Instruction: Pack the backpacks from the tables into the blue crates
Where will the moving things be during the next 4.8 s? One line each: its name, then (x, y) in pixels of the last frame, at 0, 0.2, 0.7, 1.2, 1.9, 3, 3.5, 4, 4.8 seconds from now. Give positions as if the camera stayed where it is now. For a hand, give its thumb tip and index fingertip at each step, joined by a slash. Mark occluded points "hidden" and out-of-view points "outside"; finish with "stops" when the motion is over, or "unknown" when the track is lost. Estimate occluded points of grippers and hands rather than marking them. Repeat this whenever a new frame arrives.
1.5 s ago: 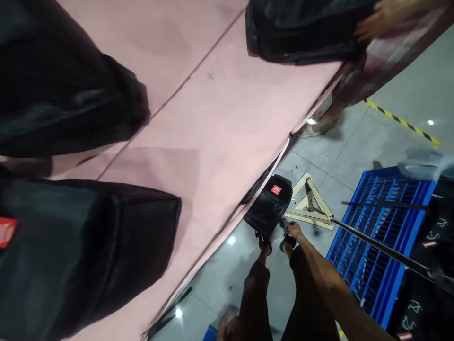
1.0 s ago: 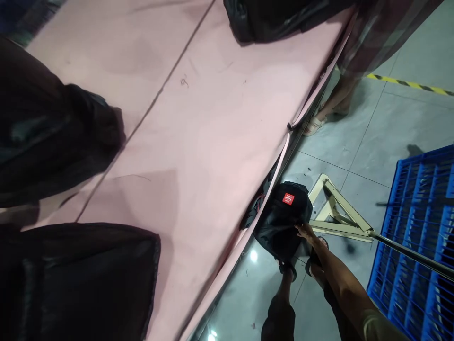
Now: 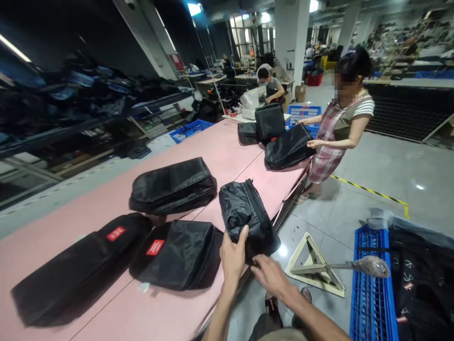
black backpack with white print: (246, 218) (239, 217) (253, 217) (281, 246) (343, 301) (373, 254) (361, 276) (348, 275) (352, 274)
left hand: (247, 227)/(239, 226) (236, 228)/(234, 227) (236, 232)/(235, 232) (259, 233)/(260, 227) (341, 308)/(345, 260) (373, 228)/(352, 232) (364, 239)/(348, 245) (342, 224)/(334, 230) (317, 253)/(317, 253)
right hand: (256, 268)/(253, 267) (269, 240)/(269, 236) (287, 212)/(286, 217) (306, 234)/(316, 216) outside/(405, 322) (392, 240)/(391, 256) unknown

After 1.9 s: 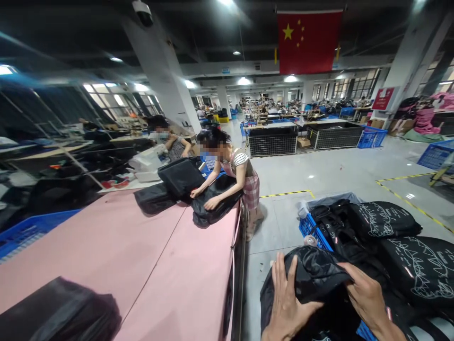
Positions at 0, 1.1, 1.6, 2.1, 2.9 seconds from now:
black backpack with white print: (309, 294) (308, 238) (309, 261) (305, 269) (307, 265)
left hand: (313, 302)/(293, 258) (297, 219)/(291, 232) (296, 232)/(293, 245) (281, 232)/(281, 241) (281, 274)/(282, 274)
right hand: (348, 277)/(335, 267) (310, 219)/(317, 231) unknown

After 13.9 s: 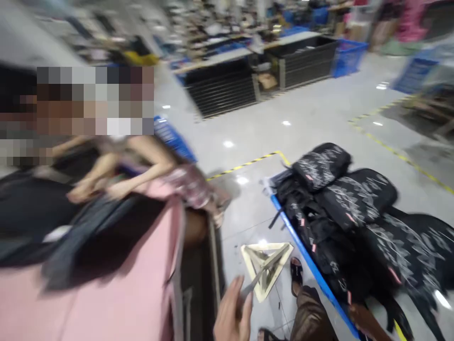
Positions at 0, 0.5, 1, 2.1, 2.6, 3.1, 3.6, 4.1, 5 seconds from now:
black backpack with white print: hidden hidden hidden hidden hidden hidden hidden outside (221, 309)
left hand: (245, 308)/(237, 282) outside outside unknown

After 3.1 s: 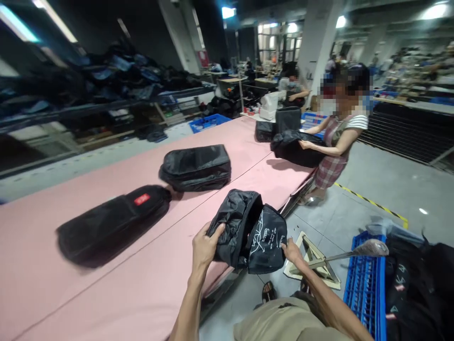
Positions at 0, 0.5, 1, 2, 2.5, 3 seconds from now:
black backpack with white print: (247, 232) (324, 265) (372, 269) (385, 226) (388, 235) (383, 247)
left hand: (224, 226)/(221, 224) (298, 213)/(299, 212) (357, 275)/(365, 242) (366, 222)/(356, 227) (360, 224)/(341, 228) (350, 212)/(334, 216)

